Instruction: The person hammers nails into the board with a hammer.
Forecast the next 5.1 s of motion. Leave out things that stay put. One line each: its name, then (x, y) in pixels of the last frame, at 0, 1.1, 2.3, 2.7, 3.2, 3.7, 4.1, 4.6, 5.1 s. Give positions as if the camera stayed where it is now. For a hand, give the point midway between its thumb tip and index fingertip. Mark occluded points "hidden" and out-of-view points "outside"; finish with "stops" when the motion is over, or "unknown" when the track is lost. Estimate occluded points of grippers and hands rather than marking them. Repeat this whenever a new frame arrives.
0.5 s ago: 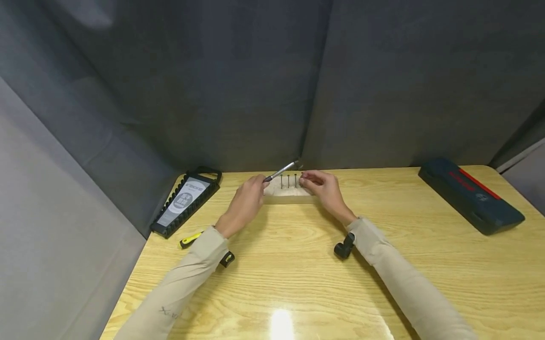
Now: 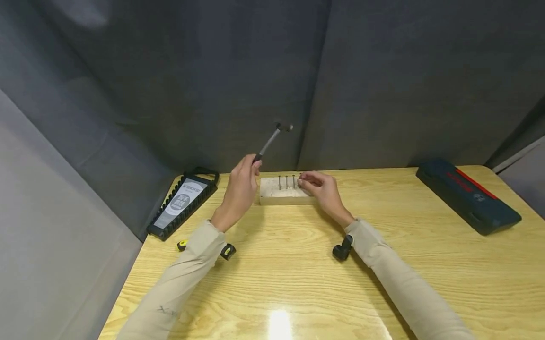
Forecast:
small steel hammer with black grip: (268, 144) (278, 168) (280, 177) (280, 174) (282, 175) (279, 175) (280, 173) (277, 173) (276, 171)
left hand: (271, 171) (272, 183) stops

